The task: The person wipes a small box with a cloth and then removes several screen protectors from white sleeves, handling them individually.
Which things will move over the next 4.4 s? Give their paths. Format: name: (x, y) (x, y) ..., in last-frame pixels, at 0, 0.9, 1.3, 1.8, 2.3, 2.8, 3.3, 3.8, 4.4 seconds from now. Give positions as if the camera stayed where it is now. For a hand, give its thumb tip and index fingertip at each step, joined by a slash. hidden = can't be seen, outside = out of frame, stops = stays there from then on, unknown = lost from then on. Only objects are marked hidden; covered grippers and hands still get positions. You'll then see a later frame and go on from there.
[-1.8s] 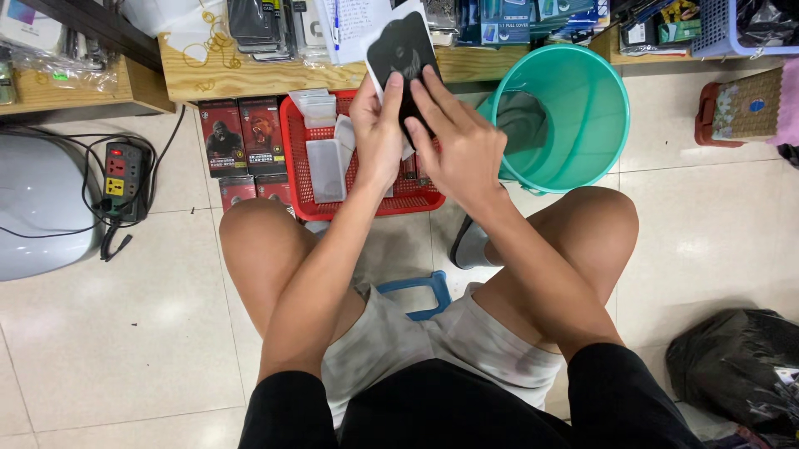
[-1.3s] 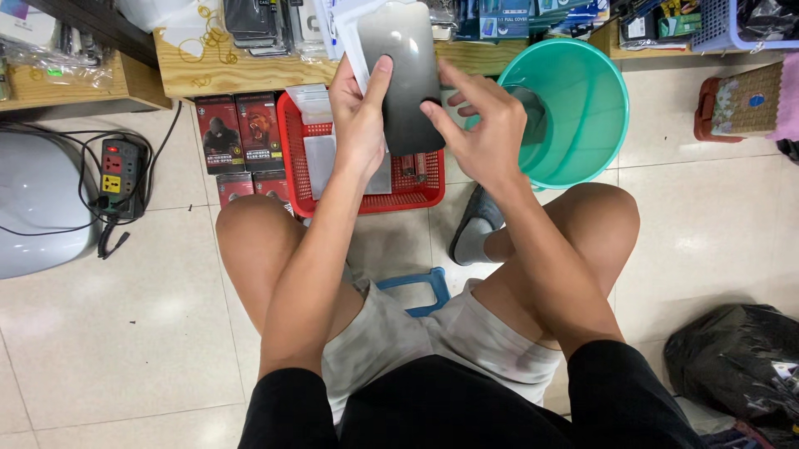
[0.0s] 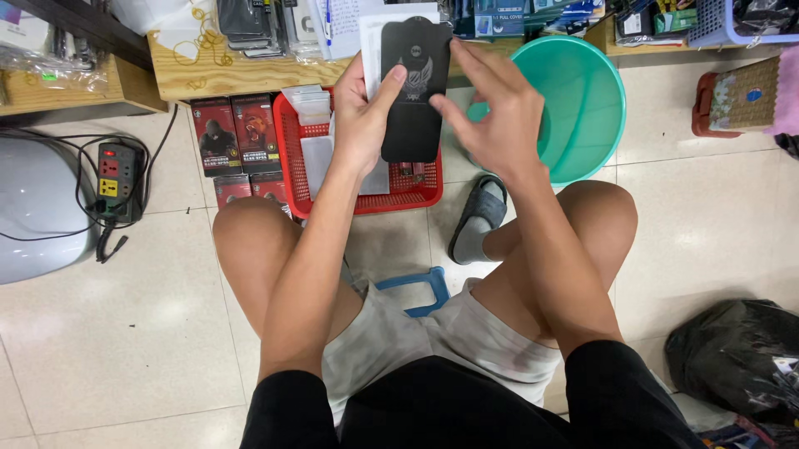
black screen protector with eagle print: (413, 90) (422, 88) (424, 87) (407, 80) (409, 79) (442, 59) (526, 60) (483, 68) (478, 74)
white paper sleeve: (373, 56) (382, 63) (384, 67) (367, 68) (384, 113) (401, 86) (416, 97) (416, 104) (411, 117)
left hand: (402, 68)/(401, 48) (397, 66)/(397, 40) (412, 76)/(404, 43) (390, 64)/(400, 64) (396, 65)/(400, 52) (413, 89)/(407, 59) (413, 80)/(415, 72) (424, 90)/(421, 76) (408, 71)/(416, 72)
right hand: (434, 94)/(451, 44) (395, 127)/(451, 43) (395, 125)/(454, 41) (401, 116)/(441, 46) (428, 96)/(444, 51) (427, 106)/(480, 35) (536, 57)/(496, 17) (469, 103)/(449, 76) (470, 93)/(442, 59)

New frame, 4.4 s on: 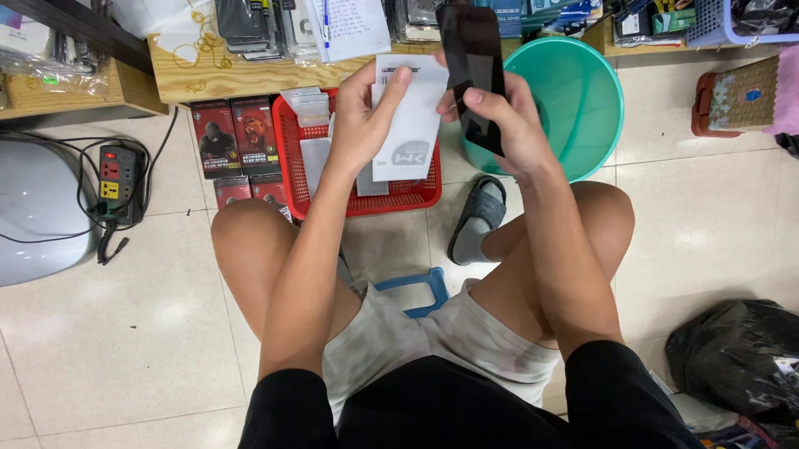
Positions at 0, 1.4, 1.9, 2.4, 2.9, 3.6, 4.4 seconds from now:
black screen protector with eagle print: (474, 75) (477, 57) (459, 84) hidden hidden hidden hidden
white paper sleeve: (408, 118) (451, 172) (429, 166) (414, 143) (424, 121) (377, 83) (360, 156)
left hand: (405, 73)/(413, 74) (449, 130)/(443, 146) (443, 118)/(432, 138) (423, 91)/(426, 99) (429, 106)/(429, 91) (372, 73)/(359, 73) (417, 143)/(412, 119)
right hand: (466, 94)/(439, 61) (532, 56)/(437, 30) (526, 49)/(463, 44) (429, 105)/(433, 86) (457, 71)/(456, 59) (373, 132)/(390, 74) (347, 175)/(366, 155)

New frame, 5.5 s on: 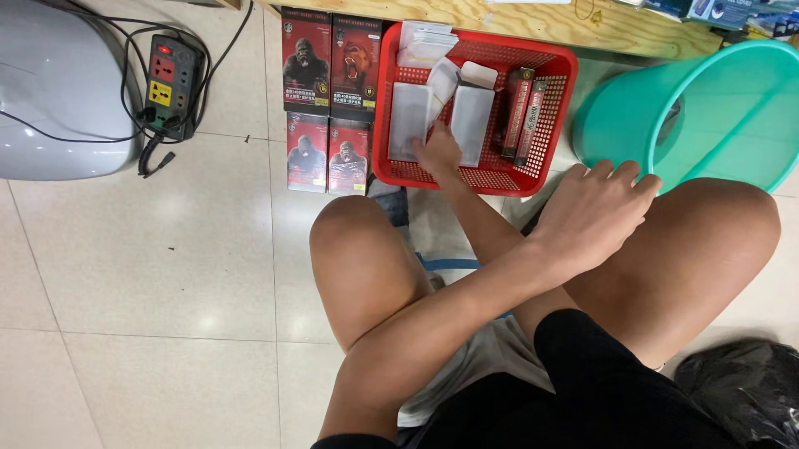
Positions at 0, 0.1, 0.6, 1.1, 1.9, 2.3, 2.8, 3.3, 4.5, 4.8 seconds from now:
black screen protector with eagle print: hidden hidden hidden hidden (702, 47) (737, 126) outside outside (729, 135) (717, 132)
white paper sleeve: (436, 102) (435, 102) (430, 117) (540, 46) (640, 122) (671, 126) (672, 139) (669, 169) (688, 70) (676, 59)
left hand: (635, 208)/(640, 188) (629, 205)/(632, 188) (637, 205)/(644, 177) (648, 77)/(551, 1) (723, 131)/(684, 48) (668, 167)/(742, 83) (688, 186)/(724, 94) (694, 226)/(726, 116) (717, 95)/(688, 116) (701, 89)/(688, 98)
right hand: (411, 137)/(430, 130) (404, 138)/(430, 129) (428, 138)/(434, 145) (527, 132)/(529, 94) (606, 191)/(629, 188) (762, 140)/(754, 133) outside outside (788, 137)/(700, 99) (784, 135)/(690, 102)

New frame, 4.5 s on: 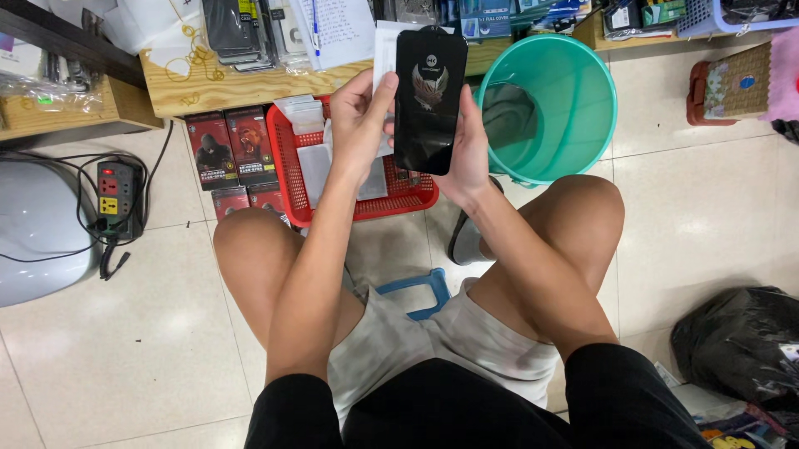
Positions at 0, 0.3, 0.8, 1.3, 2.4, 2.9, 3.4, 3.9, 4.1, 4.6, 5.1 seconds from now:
white paper sleeve: (386, 69) (381, 65) (381, 68) (380, 67) (402, 76) (418, 74) (415, 73) (415, 73) (417, 72) (397, 69) (383, 75)
left hand: (394, 77)/(396, 96) (390, 77)/(395, 86) (393, 82)/(398, 97) (393, 81)/(401, 82) (409, 91)/(411, 102) (420, 102)/(420, 101) (419, 97)/(419, 95) (418, 99)/(419, 95) (420, 100)/(422, 95) (404, 85)/(412, 86) (388, 78)/(396, 81)
right hand: (461, 89)/(403, 84) (461, 89)/(399, 88) (461, 87)/(400, 87) (459, 85)/(400, 78) (458, 84)/(425, 82) (452, 87)/(419, 100) (450, 87)/(416, 97) (453, 88)/(419, 94) (455, 88)/(422, 90) (458, 85)/(422, 76) (452, 86)/(468, 124)

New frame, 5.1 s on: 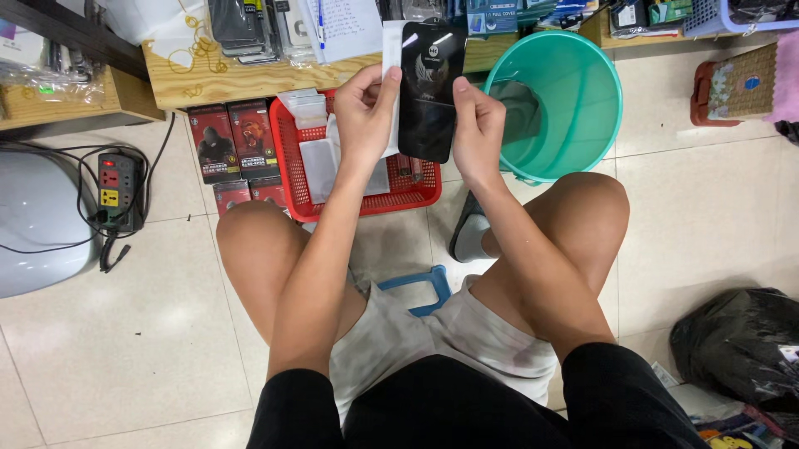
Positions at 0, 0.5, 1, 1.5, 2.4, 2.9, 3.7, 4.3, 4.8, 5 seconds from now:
black screen protector with eagle print: (429, 91) (429, 93) (429, 94) (426, 96) (416, 61) (412, 78) (410, 80) (428, 100) stops
white paper sleeve: (391, 69) (401, 67) (402, 68) (403, 68) (429, 26) (367, 56) (363, 59) (393, 62) stops
left hand: (396, 71)/(404, 75) (402, 77)/(412, 77) (404, 78)/(413, 76) (403, 79)/(412, 84) (422, 83)/(419, 54) (393, 66)/(394, 47) (390, 64)/(394, 52) (414, 78)/(423, 66) (416, 82)/(424, 77) (414, 80)/(422, 73)
right hand: (461, 80)/(476, 119) (451, 88)/(466, 130) (449, 88)/(467, 129) (445, 90)/(458, 129) (429, 102)/(422, 77) (445, 89)/(446, 61) (437, 103)/(447, 74) (449, 90)/(460, 102) (477, 75)/(463, 115) (470, 77)/(463, 111)

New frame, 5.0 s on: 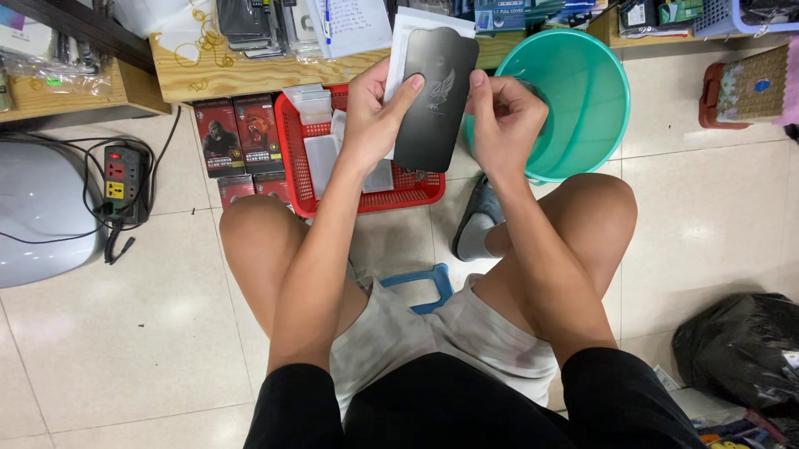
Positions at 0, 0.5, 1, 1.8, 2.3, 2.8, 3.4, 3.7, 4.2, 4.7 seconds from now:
black screen protector with eagle print: (433, 99) (442, 74) (532, 67) (500, 81) (556, 58) (521, 64) (494, 56) (496, 70) (502, 73) hidden
white paper sleeve: (398, 56) (396, 87) (415, 111) (412, 119) (425, 145) (431, 155) (448, 163) (443, 172) (437, 162) (423, 149)
left hand: (419, 76)/(428, 69) (429, 84)/(414, 55) (418, 80)/(422, 75) (423, 85)/(422, 94) (443, 117)/(423, 140) (455, 131)/(430, 148) (457, 130)/(444, 148) (458, 135)/(418, 146) (455, 129)/(441, 146) (432, 99)/(425, 117)
right hand: (477, 74)/(469, 108) (417, 108)/(469, 49) (554, 75)/(494, 33) (501, 88)/(456, 67) (631, 56)/(509, 19) (581, 48)/(471, 42) (569, 47)/(509, 7) (563, 40)/(538, 9) (556, 34)/(554, 16) (456, 96)/(447, 91)

